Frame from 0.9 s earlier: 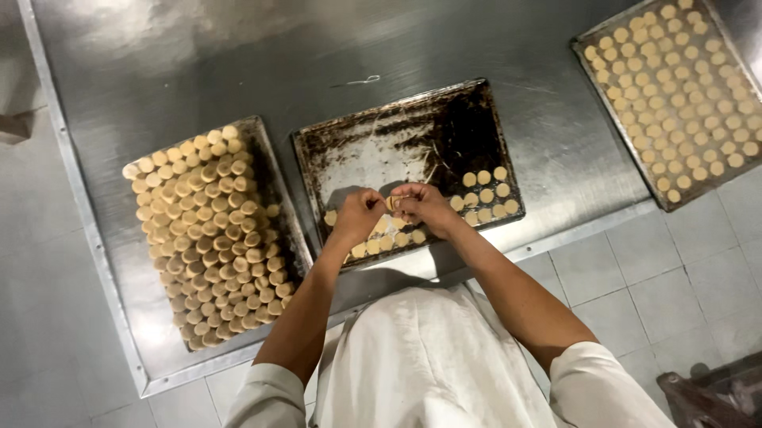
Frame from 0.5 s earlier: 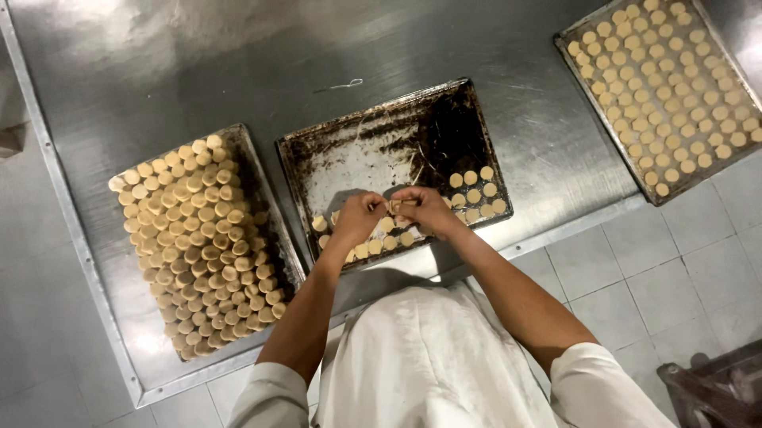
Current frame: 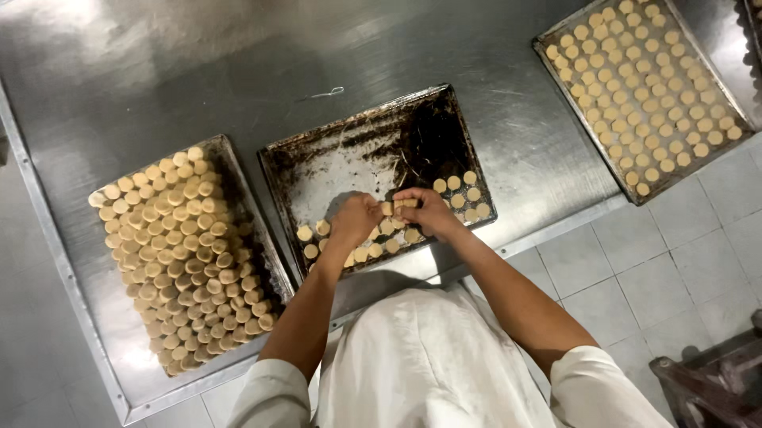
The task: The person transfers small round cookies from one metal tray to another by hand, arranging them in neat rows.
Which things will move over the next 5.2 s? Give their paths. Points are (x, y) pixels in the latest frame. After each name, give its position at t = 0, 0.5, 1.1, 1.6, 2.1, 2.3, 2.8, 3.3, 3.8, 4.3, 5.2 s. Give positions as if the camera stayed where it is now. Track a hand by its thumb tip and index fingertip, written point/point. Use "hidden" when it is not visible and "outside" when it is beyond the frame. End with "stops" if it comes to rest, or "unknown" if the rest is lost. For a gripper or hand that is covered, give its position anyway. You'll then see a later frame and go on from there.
small stack of round cookies: (405, 204) (422, 199) (434, 204) (421, 195) (350, 198) (322, 202) (341, 196) (363, 192) (362, 186) (393, 182) (405, 176)
round cookie: hidden hidden hidden (408, 195) (290, 212) stops
left hand: (380, 209)/(376, 209) (393, 204)/(387, 205) (422, 201)/(419, 201) (408, 195)/(407, 200) (284, 212)/(283, 215) (298, 212)/(296, 211) (310, 208)/(309, 208) (333, 199)/(333, 197) (336, 198)/(332, 200) (365, 187)/(360, 188) (367, 182)/(363, 175)
right hand: (396, 210)/(392, 199) (413, 202)/(419, 193) (429, 207)/(433, 205) (418, 195)/(420, 198) (346, 199)/(349, 201) (322, 208)/(323, 209) (338, 205)/(332, 192) (354, 194)/(355, 188) (357, 197)/(356, 186) (386, 186)/(383, 177) (400, 184)/(396, 173)

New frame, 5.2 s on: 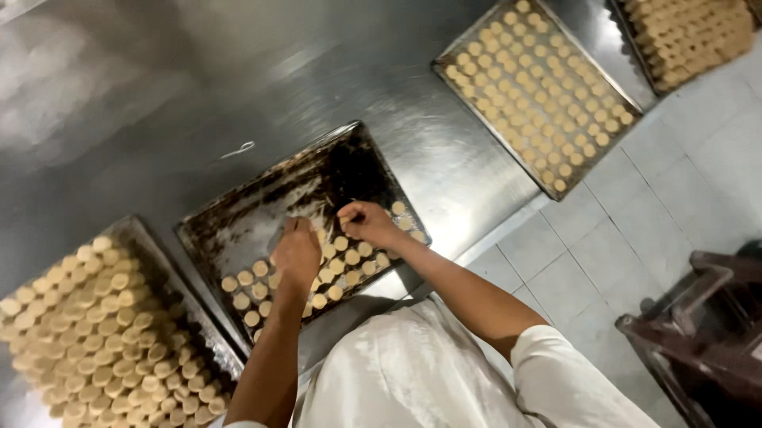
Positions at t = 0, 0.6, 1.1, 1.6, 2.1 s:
small stack of round cookies: (350, 219) (360, 218) (352, 215) (379, 202) (390, 199)
left hand: (312, 233)/(307, 227) (313, 228)/(310, 230) (340, 216)/(340, 218) (359, 208)/(355, 209) (381, 198)/(380, 201)
right hand: (346, 228)/(341, 217) (357, 224)/(352, 213) (351, 217)/(348, 210) (378, 206)/(379, 198) (391, 201)/(396, 200)

